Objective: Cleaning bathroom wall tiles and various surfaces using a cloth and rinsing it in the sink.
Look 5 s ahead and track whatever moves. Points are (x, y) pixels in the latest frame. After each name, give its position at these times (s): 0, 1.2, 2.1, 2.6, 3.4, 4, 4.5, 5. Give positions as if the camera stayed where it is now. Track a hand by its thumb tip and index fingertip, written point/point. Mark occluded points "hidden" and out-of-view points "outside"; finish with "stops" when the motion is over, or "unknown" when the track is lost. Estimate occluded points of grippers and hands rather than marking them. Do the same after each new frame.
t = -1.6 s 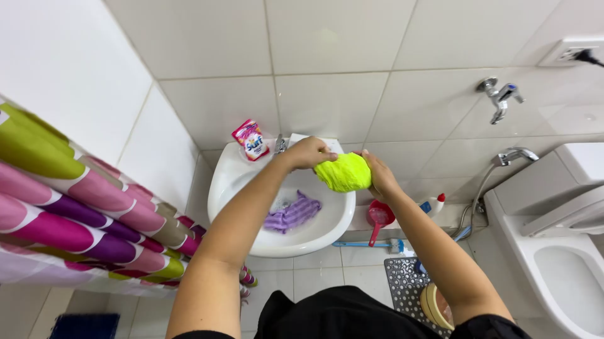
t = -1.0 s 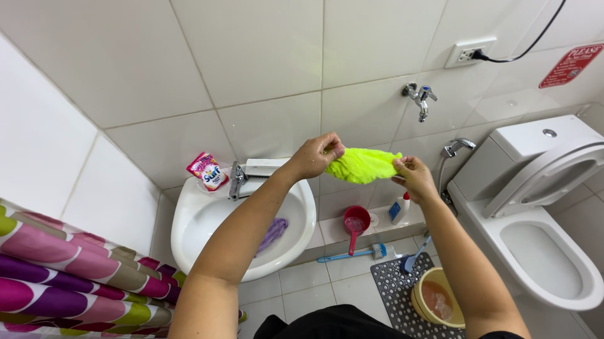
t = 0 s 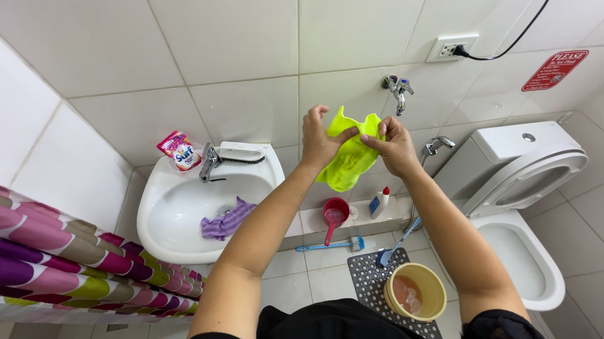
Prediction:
neon yellow cloth: (351, 153) (363, 201) (339, 195) (329, 195) (323, 203) (333, 190) (354, 195) (330, 209)
left hand: (355, 129)/(325, 108) (315, 165)/(309, 167) (344, 158)/(341, 157) (338, 177)/(348, 168) (340, 187)/(334, 179) (318, 174)/(322, 164) (327, 176)/(322, 169) (347, 172)/(343, 157)
right hand: (365, 136)/(382, 131) (366, 167)/(367, 173) (358, 179)/(351, 164) (357, 192)/(355, 188) (347, 185)/(343, 177) (368, 174)/(364, 167) (385, 174)/(381, 169) (339, 188)/(344, 170)

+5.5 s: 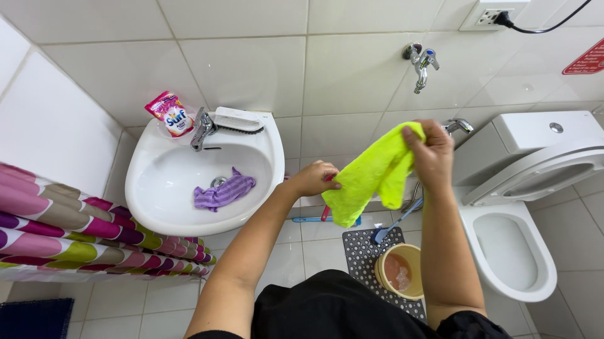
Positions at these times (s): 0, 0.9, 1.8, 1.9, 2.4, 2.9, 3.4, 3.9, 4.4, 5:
neon yellow cloth: (373, 174) (323, 156) (288, 84) (281, 73) outside outside outside (434, 14) (409, 23) (368, 58)
left hand: (340, 188)/(338, 179) (319, 133)/(324, 130) (254, 70)/(252, 59) (243, 52)/(241, 42) outside outside outside (435, 17)/(433, 0) (404, 27)/(401, 13) (365, 57)/(358, 47)
right hand: (404, 131)/(405, 131) (314, 172)/(332, 163) (334, 79)/(340, 73) (325, 58)/(333, 55) outside outside outside (428, 22)/(433, 7) (406, 27)/(405, 12) (366, 61)/(366, 50)

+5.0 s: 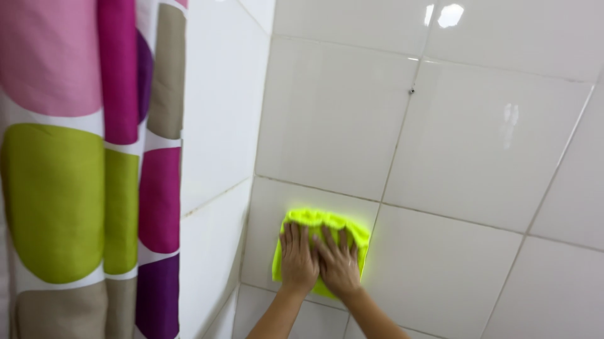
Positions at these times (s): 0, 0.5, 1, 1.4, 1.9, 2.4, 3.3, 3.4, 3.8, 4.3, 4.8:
neon yellow cloth: (321, 250) (303, 150) (306, 242) (416, 240) (477, 183) (414, 217) hidden hidden (381, 169) (416, 194) hidden
left hand: (316, 245)/(303, 224) (297, 145)/(289, 124) (299, 238)/(287, 220) (406, 236)/(385, 221) (475, 179)/(471, 147) (411, 214)/(422, 167) unknown
right hand: (316, 255)/(315, 234) (301, 154)/(299, 131) (305, 247)/(302, 226) (416, 245)/(409, 224) (475, 194)/(486, 167) (406, 234)/(440, 199) unknown

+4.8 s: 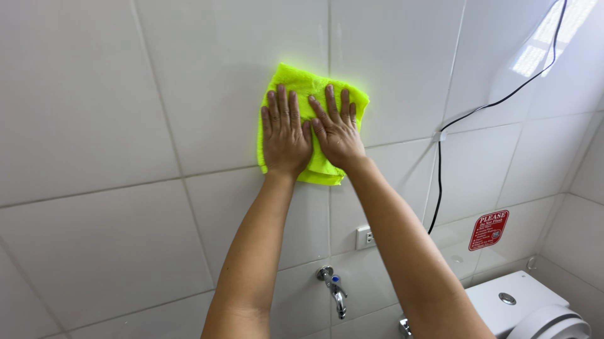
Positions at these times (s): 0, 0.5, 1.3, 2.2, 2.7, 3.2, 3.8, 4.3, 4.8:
neon yellow cloth: (311, 122) (321, 181) (318, 182) (324, 112) (227, 169) (262, 278) (255, 296) (186, 314) (78, 337)
left hand: (306, 120)/(289, 92) (321, 179)/(315, 153) (313, 179)/(308, 154) (326, 106)/(330, 77) (214, 173)/(197, 147) (255, 283)/(250, 262) (246, 312)/(227, 297) (176, 331)/(146, 326) (65, 329)/(40, 325)
right hand: (315, 121)/(313, 97) (324, 182)/(330, 161) (318, 185)/(327, 161) (328, 114)/(350, 94) (220, 177)/(227, 148) (255, 285)/(263, 263) (251, 310)/(248, 290) outside/(159, 318) outside/(55, 329)

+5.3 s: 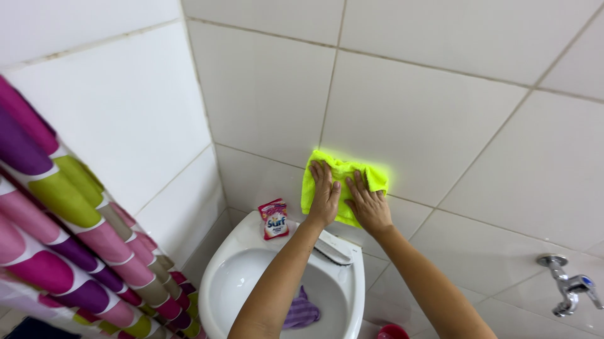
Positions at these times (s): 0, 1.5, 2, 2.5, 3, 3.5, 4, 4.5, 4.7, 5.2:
neon yellow cloth: (343, 186) (200, 100) (130, 122) outside (149, 135) (180, 200) (132, 9) outside (144, 86) (193, 198)
left hand: (338, 181)/(323, 161) (199, 108)/(186, 103) (132, 141)/(114, 103) outside (155, 148)/(142, 115) (180, 212)/(178, 187) (128, 14)/outside (112, 33)/outside (159, 112)/(141, 64) (198, 210)/(200, 186)
right hand: (345, 201)/(347, 176) (205, 114)/(201, 73) (140, 125)/(136, 82) outside (151, 136)/(163, 98) (185, 195)/(193, 171) (134, 2)/outside outside (149, 85)/(157, 44) (200, 200)/(203, 184)

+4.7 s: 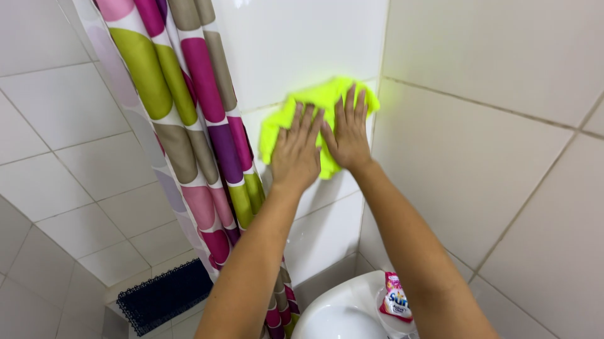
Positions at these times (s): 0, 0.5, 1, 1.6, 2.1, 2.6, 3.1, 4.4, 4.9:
neon yellow cloth: (317, 125) (325, 223) (311, 207) (433, 157) outside outside outside hidden hidden
left hand: (319, 148)/(319, 109) (324, 236)/(334, 216) (305, 221)/(312, 198) (440, 193)/(419, 156) outside unknown
right hand: (322, 125)/(340, 94) (331, 228)/(339, 214) (315, 206)/(329, 191) (447, 184)/(447, 145) outside unknown

